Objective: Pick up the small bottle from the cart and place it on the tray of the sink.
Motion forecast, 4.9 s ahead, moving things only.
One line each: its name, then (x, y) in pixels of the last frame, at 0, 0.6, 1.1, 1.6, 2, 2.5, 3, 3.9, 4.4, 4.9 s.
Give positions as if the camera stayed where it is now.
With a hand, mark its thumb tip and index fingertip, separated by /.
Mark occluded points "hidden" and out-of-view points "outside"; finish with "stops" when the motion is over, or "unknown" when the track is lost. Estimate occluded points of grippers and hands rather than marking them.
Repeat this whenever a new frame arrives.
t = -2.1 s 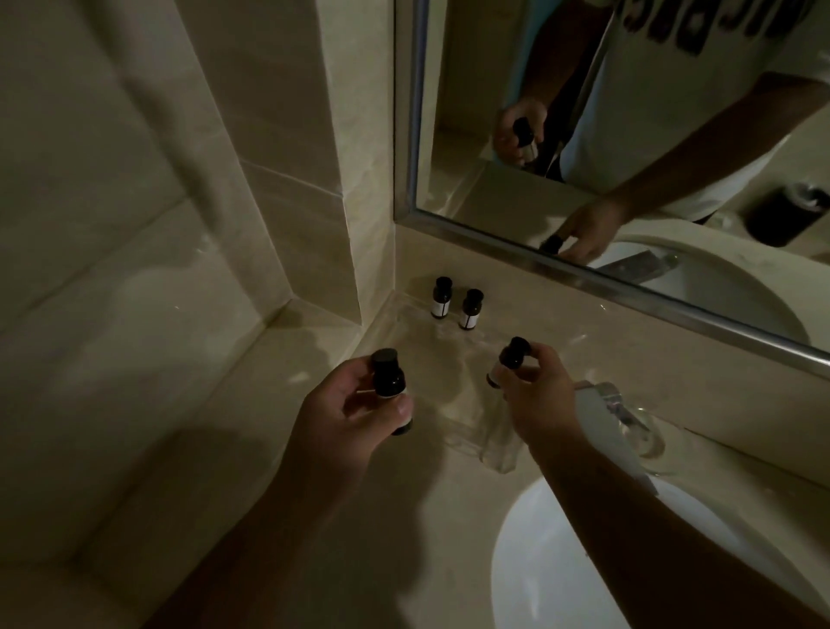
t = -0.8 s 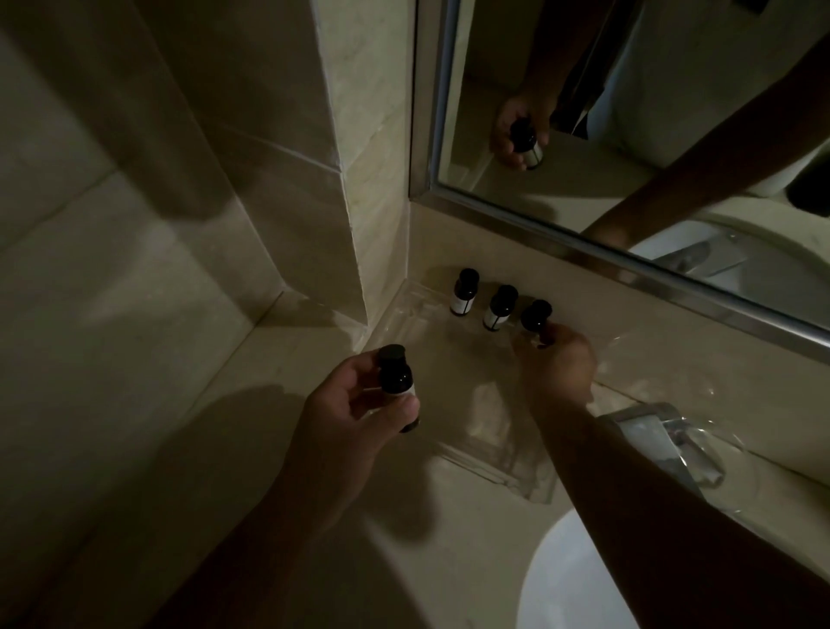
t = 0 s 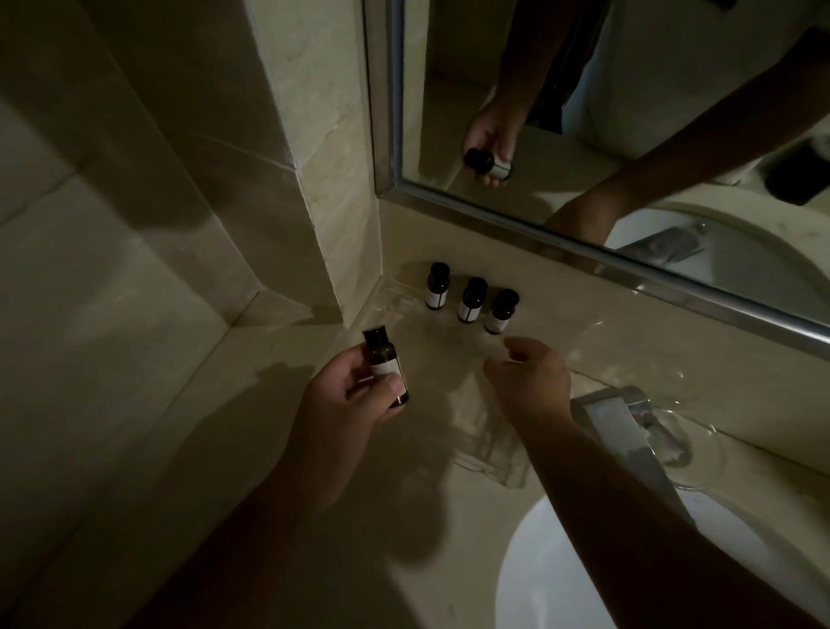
small dark bottle with white label: (385, 367) (415, 314) (424, 302) (426, 302) (429, 301) (429, 305) (429, 305) (429, 305) hidden hidden
left hand: (393, 381)/(390, 351) (432, 328)/(416, 301) (436, 317)/(417, 290) (437, 317)/(418, 289) (439, 318)/(420, 289) (419, 359)/(400, 321) (427, 395)/(393, 337) unknown
right hand: (494, 355)/(511, 333) (493, 358)/(496, 346) (492, 351)/(495, 338) (494, 353)/(497, 340) (495, 355)/(498, 341) (494, 373)/(498, 361) (567, 425)/(569, 401) unknown

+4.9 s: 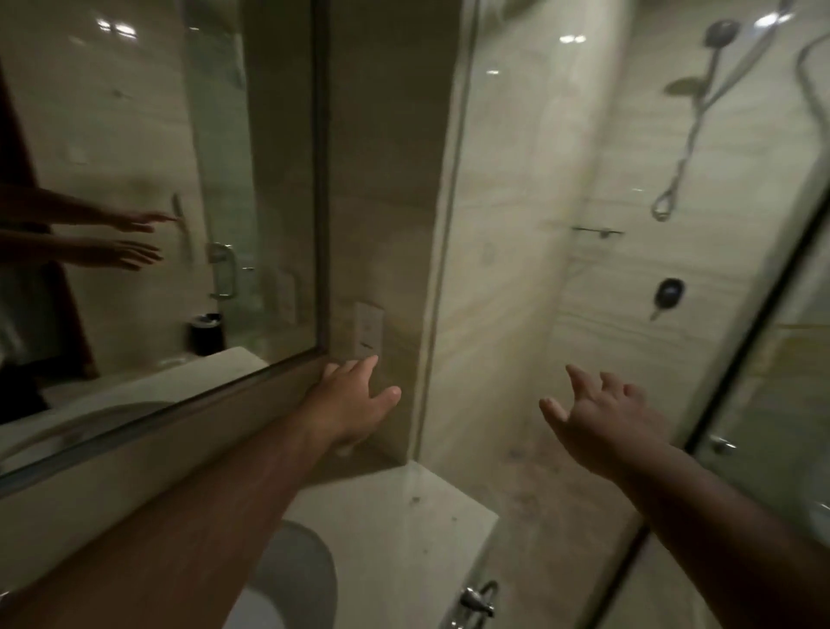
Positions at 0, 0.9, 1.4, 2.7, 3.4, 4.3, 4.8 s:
left hand: (398, 384)/(372, 351) outside unknown
right hand: (544, 390)/(575, 355) outside unknown

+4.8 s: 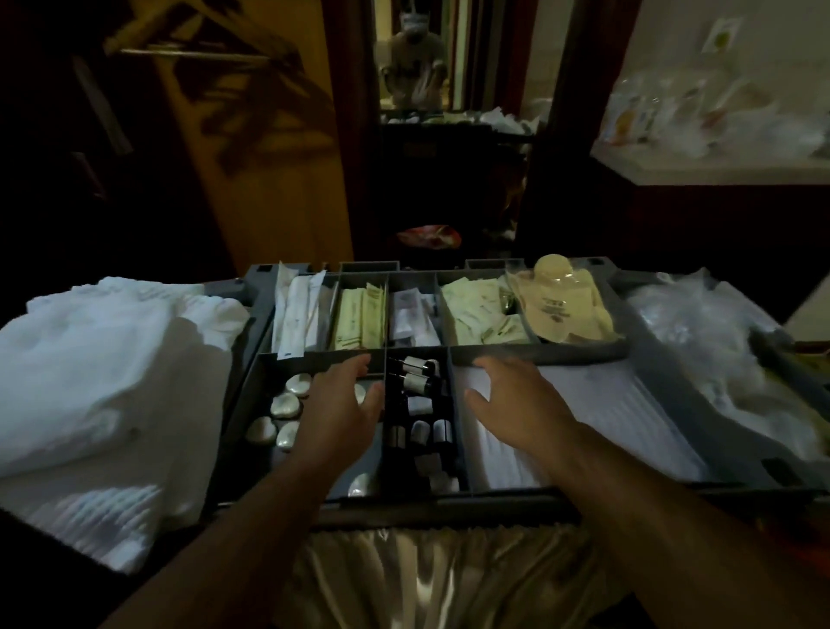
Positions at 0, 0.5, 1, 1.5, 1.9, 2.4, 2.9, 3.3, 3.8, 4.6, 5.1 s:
small dark bottle with white label: (418, 366) (418, 366) (409, 364) (423, 344) (451, 342) (453, 325) (463, 348) (412, 388) (267, 577) hidden hidden
small dark bottle with white label: (415, 384) (415, 384) (415, 384) (415, 384) (418, 384) (414, 336) (387, 373) (327, 425) outside hidden hidden
left hand: (377, 382)/(365, 355) (389, 381)/(375, 364) (372, 367)/(367, 354) (391, 375)/(384, 352) (416, 387)/(411, 360) (411, 339)/(405, 325) (384, 356)/(389, 347) (320, 415)/(322, 393) outside unknown
right hand: (466, 386)/(476, 358) (418, 344)/(426, 350) (407, 364)/(427, 364) (436, 353)/(454, 349) (450, 349)/(455, 347) (448, 329)/(452, 322) (455, 344)/(454, 331) (403, 377)/(399, 364) (242, 597)/(231, 562) unknown

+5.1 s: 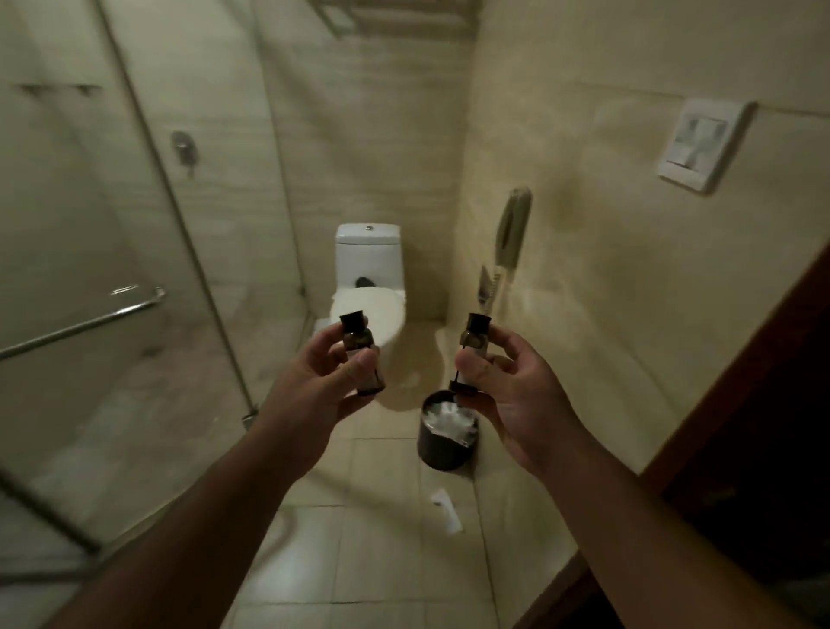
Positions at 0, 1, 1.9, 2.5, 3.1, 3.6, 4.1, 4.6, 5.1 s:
small dark bottle with white label: (471, 354) outside outside outside hidden hidden hidden hidden hidden
small dark bottle with white label: (362, 353) outside hidden hidden hidden hidden hidden hidden hidden
left hand: (369, 359)/(369, 323) outside unknown
right hand: (461, 359)/(471, 327) outside outside unknown

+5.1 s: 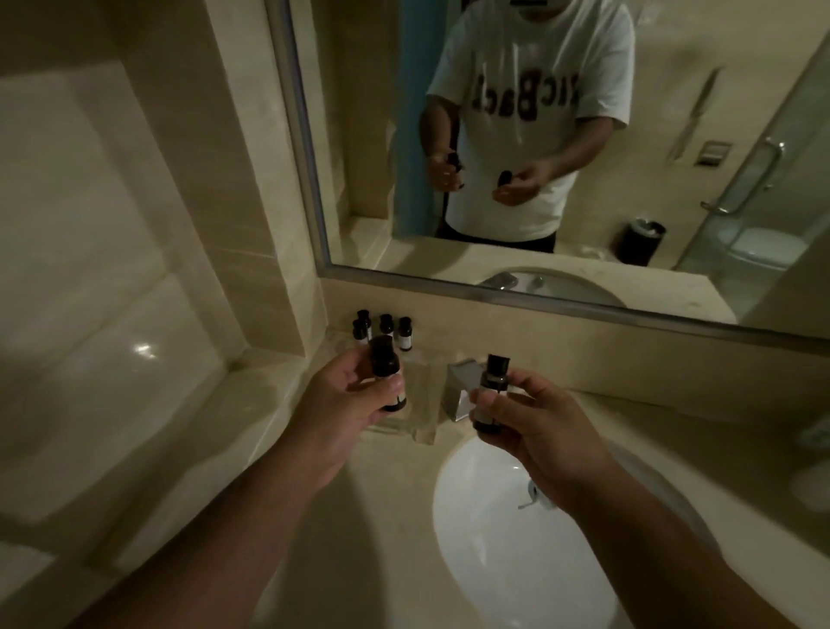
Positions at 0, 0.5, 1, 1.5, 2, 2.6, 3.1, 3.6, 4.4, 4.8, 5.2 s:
small dark bottle with white label: (490, 394) (450, 408) (433, 379) (424, 364) (421, 365) (414, 366) (407, 348) stops
small dark bottle with white label: (388, 374) (376, 386) (373, 346) (376, 344) (381, 339) stops
left hand: (404, 381)/(398, 360) (382, 387)/(378, 368) (386, 353)/(376, 339) (385, 349)/(374, 335) (390, 344)/(379, 332) (371, 358)/(363, 341) (351, 353)/(339, 337) (355, 356)/(338, 335) (353, 356)/(335, 335) (350, 362)/(330, 340) (390, 338)/(370, 310)
right hand: (485, 395)/(481, 374) (440, 407)/(438, 393) (422, 382)/(425, 371) (416, 372)/(418, 355) (411, 370)/(416, 355) (406, 371)/(411, 357) (399, 353)/(408, 341) (399, 349)/(409, 340) (400, 357)/(414, 349) (407, 376)/(419, 365) (469, 366)/(478, 352)

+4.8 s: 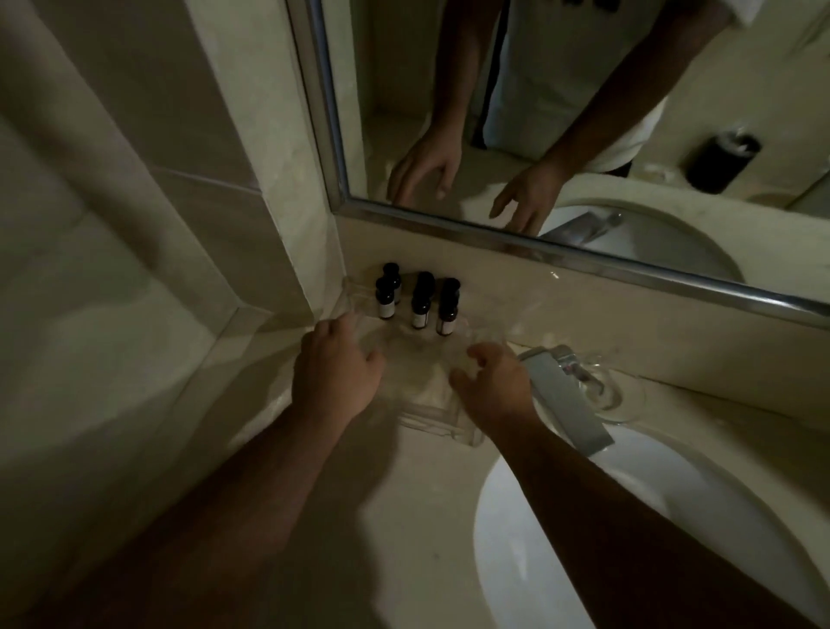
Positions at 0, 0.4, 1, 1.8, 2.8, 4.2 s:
left hand: (374, 347)/(348, 310) (440, 337)/(409, 284) outside unknown
right hand: (452, 369)/(467, 350) (561, 390)/(571, 363) outside unknown

